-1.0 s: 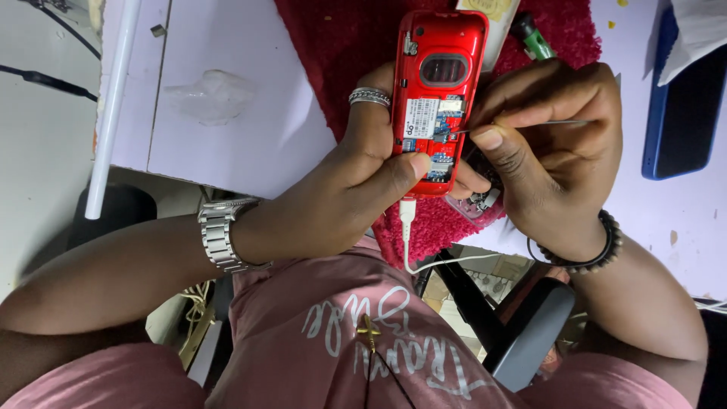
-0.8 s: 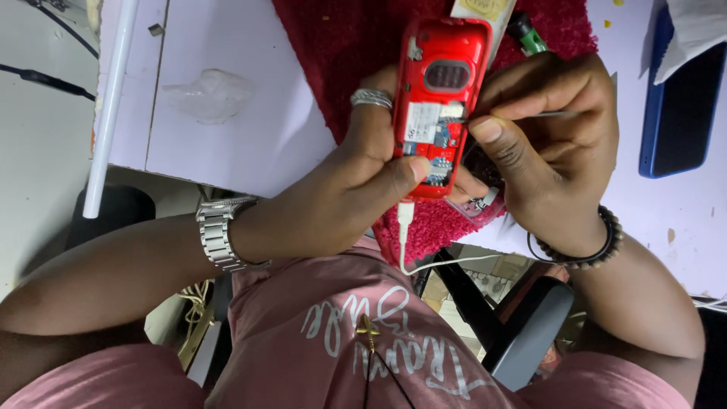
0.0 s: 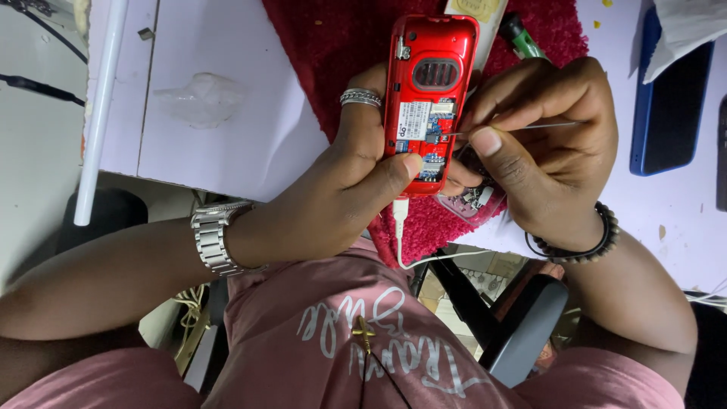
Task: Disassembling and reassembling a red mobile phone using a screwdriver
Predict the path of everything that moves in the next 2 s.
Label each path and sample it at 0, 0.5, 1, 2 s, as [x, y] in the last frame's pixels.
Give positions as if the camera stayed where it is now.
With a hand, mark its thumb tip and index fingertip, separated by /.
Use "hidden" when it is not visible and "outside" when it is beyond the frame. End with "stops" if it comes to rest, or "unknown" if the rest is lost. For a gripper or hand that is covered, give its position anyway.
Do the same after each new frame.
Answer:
left hand: [419, 153]/[430, 78] [420, 154]/[436, 90] [416, 154]/[426, 104] [416, 154]/[429, 85]

